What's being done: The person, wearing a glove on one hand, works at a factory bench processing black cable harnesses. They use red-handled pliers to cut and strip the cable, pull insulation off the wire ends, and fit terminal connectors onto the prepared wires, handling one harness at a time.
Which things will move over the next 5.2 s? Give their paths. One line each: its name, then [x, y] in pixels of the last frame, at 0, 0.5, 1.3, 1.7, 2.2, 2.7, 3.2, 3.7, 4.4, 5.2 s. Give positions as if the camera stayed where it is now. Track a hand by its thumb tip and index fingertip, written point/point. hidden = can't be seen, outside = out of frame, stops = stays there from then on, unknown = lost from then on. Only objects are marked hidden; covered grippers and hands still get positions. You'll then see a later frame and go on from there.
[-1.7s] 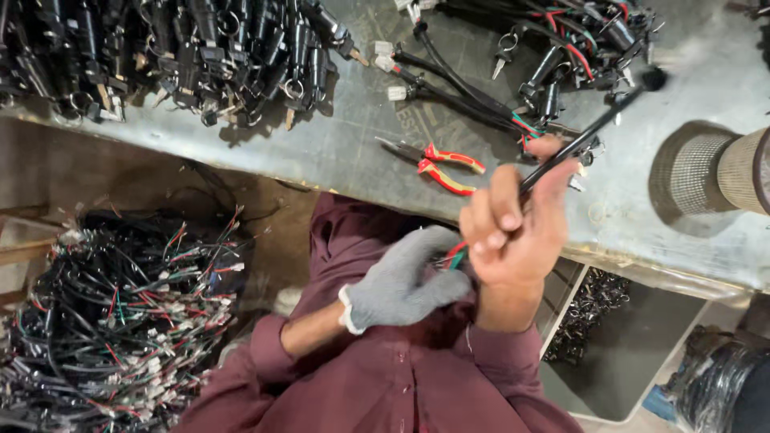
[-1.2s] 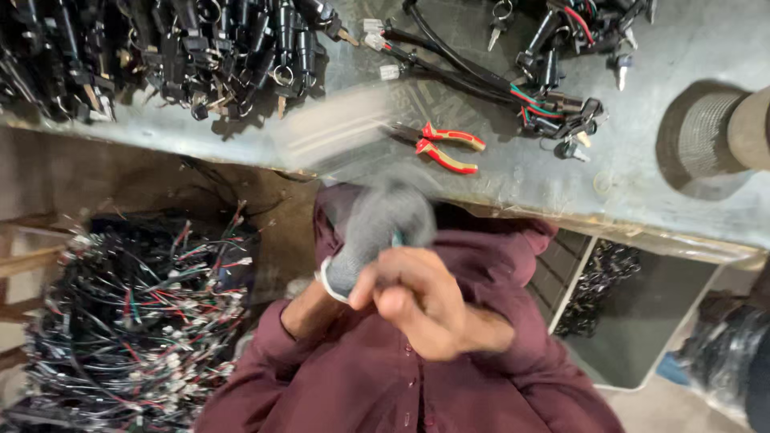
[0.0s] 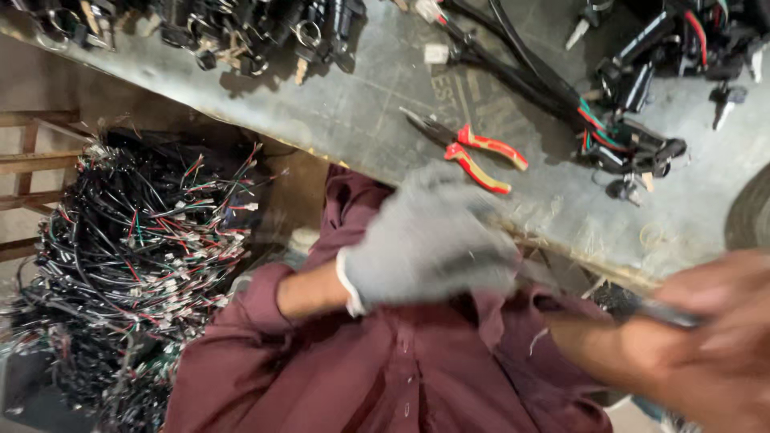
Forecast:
red and yellow pliers: [464, 147] [464, 147] [464, 147] [464, 147] [464, 147] [461, 145] [498, 171] [484, 162] [474, 188] hidden
black cable harness with key switch: [565, 289] [435, 142] [467, 121] [463, 128] [450, 150] [391, 120] [504, 133] [506, 117] [506, 132] [507, 179]
left hand: [501, 287]/[512, 258] [472, 172]/[469, 132] [473, 193]/[488, 125] [478, 225]/[510, 177] [476, 205]/[486, 191] [396, 134]/[407, 104] [475, 201]/[480, 120] [447, 201]/[450, 101] [409, 199]/[440, 143] [445, 234]/[477, 154]
right hand: [706, 379]/[735, 345] [469, 213]/[493, 186] [485, 193]/[494, 157] [476, 204]/[463, 179] [452, 224]/[433, 198] [422, 183]/[475, 128] [491, 178]/[491, 144] [470, 175]/[474, 153] [457, 193]/[482, 180] [418, 186]/[452, 179]

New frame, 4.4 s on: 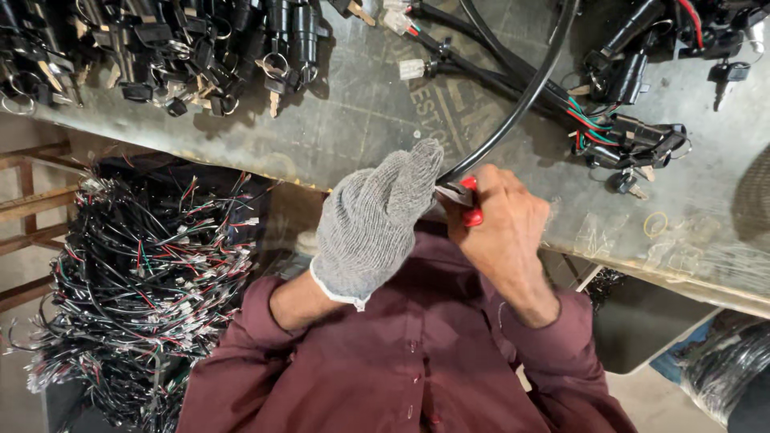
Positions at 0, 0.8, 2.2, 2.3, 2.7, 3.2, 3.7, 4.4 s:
red and yellow pliers: [468, 198] hidden [477, 140] stops
black cable harness with key switch: [493, 142] [497, 202] hidden hidden hidden hidden hidden hidden
black cable harness with key switch: [511, 63] [511, 63] [431, 234] [464, 244] [434, 166] [598, 305] [417, 136] [358, 165]
left hand: [402, 217]/[426, 164] [440, 261]/[464, 179] [466, 202]/[488, 190] [457, 233]/[473, 228] [415, 205]/[434, 180] [511, 320]/[522, 295] [432, 174]/[441, 144] [440, 217]/[446, 157]
right hand: [452, 201]/[476, 186] [410, 204]/[444, 193] [456, 296]/[428, 282] [503, 319]/[482, 282] [450, 209]/[472, 214] [626, 353]/[708, 391] [462, 191]/[457, 174] [466, 199]/[473, 158]

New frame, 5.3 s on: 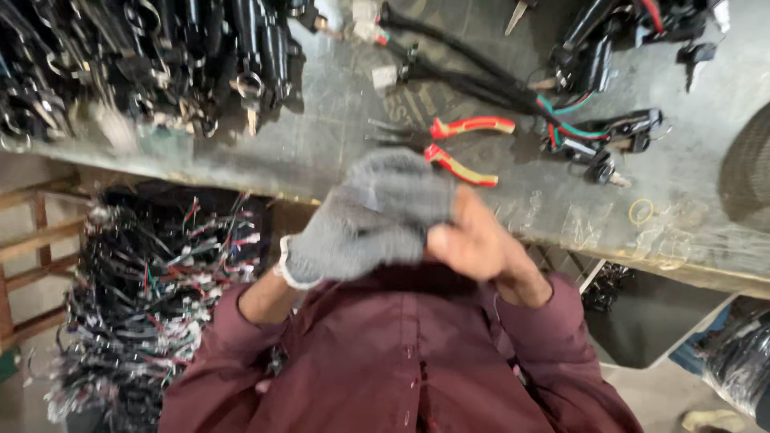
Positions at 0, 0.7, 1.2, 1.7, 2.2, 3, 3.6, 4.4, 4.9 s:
red and yellow pliers: [443, 142] [443, 142] [528, 163] [457, 192] [455, 196] [459, 204] [448, 137] stops
black cable harness with key switch: [367, 207] [370, 109] [447, 139] [463, 148] [464, 136] [483, 172] hidden hidden hidden
black cable harness with key switch: [487, 93] [487, 93] [487, 93] [487, 93] [487, 93] [487, 93] [500, 99] [587, 144] [434, 306]
left hand: [422, 260]/[439, 217] [388, 162]/[393, 131] [425, 212]/[420, 160] [421, 236]/[405, 143] [406, 215]/[402, 155] [428, 254]/[445, 176] [229, 83]/[73, 27] [507, 220]/[502, 142] [419, 181]/[434, 156]
right hand: [429, 240]/[397, 201] [386, 226]/[420, 157] [455, 169]/[469, 160] [418, 183]/[453, 167] [445, 198]/[468, 186] [408, 202]/[432, 188] [540, 135]/[563, 110] [555, 154]/[539, 163] [393, 332]/[377, 297]

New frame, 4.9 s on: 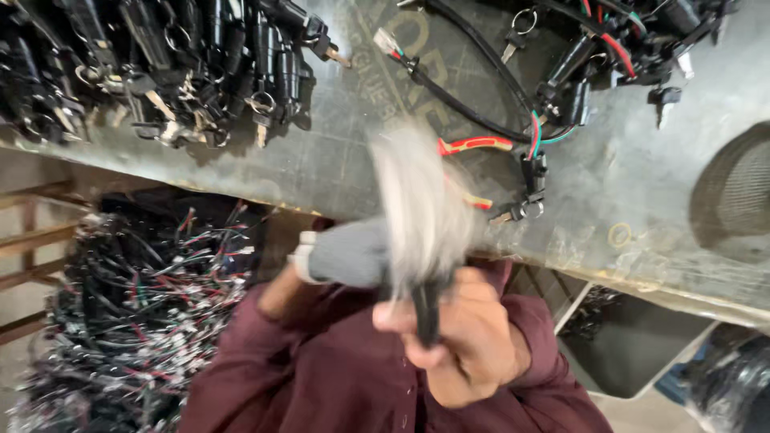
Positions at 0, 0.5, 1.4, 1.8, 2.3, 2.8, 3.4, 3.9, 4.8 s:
red and yellow pliers: [455, 159] [455, 159] [455, 159] [455, 159] [455, 159] [455, 159] [455, 159] [492, 162] [436, 206]
black cable harness with key switch: [427, 307] [393, 194] [365, 150] [331, 170] [438, 140] [388, 148] [396, 132] [398, 147] [427, 145]
left hand: [416, 197]/[430, 175] [411, 222]/[434, 195] [397, 179]/[399, 148] [411, 213]/[385, 156] [426, 232]/[404, 155] [422, 233]/[435, 192] [404, 181]/[417, 150] [398, 205]/[410, 180] [417, 231]/[398, 159]
right hand: [387, 333]/[373, 301] [440, 263]/[449, 238] [437, 203]/[427, 188] [430, 213]/[428, 177] [441, 200]/[423, 187] [423, 216]/[402, 187] [425, 195]/[440, 160] [436, 203]/[448, 176] [414, 202]/[431, 187]

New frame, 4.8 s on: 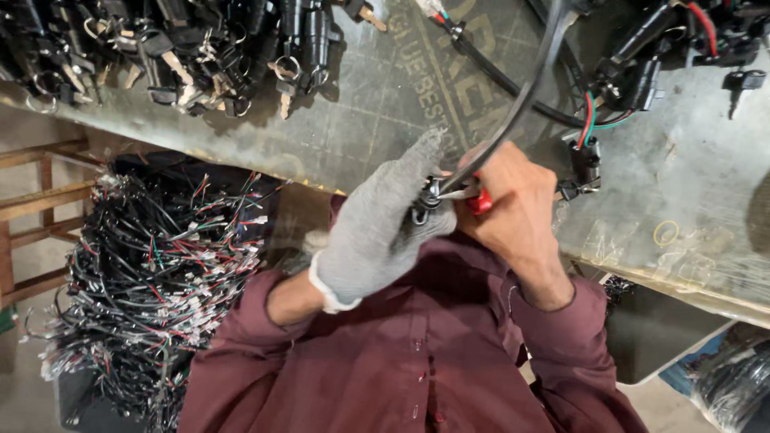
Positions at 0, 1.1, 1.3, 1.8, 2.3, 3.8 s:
red and yellow pliers: [474, 195] [459, 199] [457, 199] [453, 172] [464, 128] [464, 128]
black cable harness with key switch: [496, 138] [489, 136] [497, 222] [454, 148] hidden hidden
black cable harness with key switch: [573, 66] [573, 66] [573, 66] [573, 66] [608, 66] [551, 353]
left hand: [449, 219]/[436, 140] [435, 215]/[432, 133] [433, 277]/[466, 194] [412, 201]/[407, 127] [431, 175]/[424, 115] [541, 346]/[552, 324]
right hand: [444, 185]/[464, 171] [437, 208]/[456, 190] [416, 196]/[446, 183] [412, 178]/[452, 155] [558, 144]/[613, 130] outside/[702, 341]

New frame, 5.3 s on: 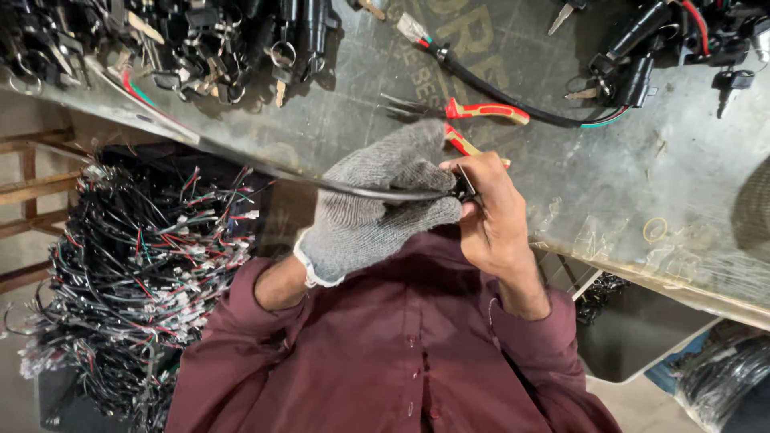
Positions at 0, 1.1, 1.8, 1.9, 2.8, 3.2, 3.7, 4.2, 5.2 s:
red and yellow pliers: [457, 123] [457, 123] [457, 123] [457, 123] [473, 186] [477, 184] [473, 196] [474, 215] [463, 155]
black cable harness with key switch: [349, 189] [404, 143] [440, 107] [449, 103] [513, 148] [507, 126] [508, 127] [522, 226] hidden
left hand: [450, 215]/[432, 153] [459, 234]/[479, 180] [451, 179]/[459, 164] [435, 177]/[447, 139] [423, 198]/[432, 144] [448, 231]/[443, 133] [408, 215]/[434, 159] [445, 278]/[466, 203] [395, 125]/[378, 46]
right hand: [454, 195]/[459, 164] [457, 213]/[442, 188] [460, 183]/[463, 145] [481, 172]/[483, 141] [465, 190]/[470, 168] [468, 188]/[470, 164] [459, 189]/[484, 189] [438, 214]/[449, 197] [552, 115]/[561, 104]

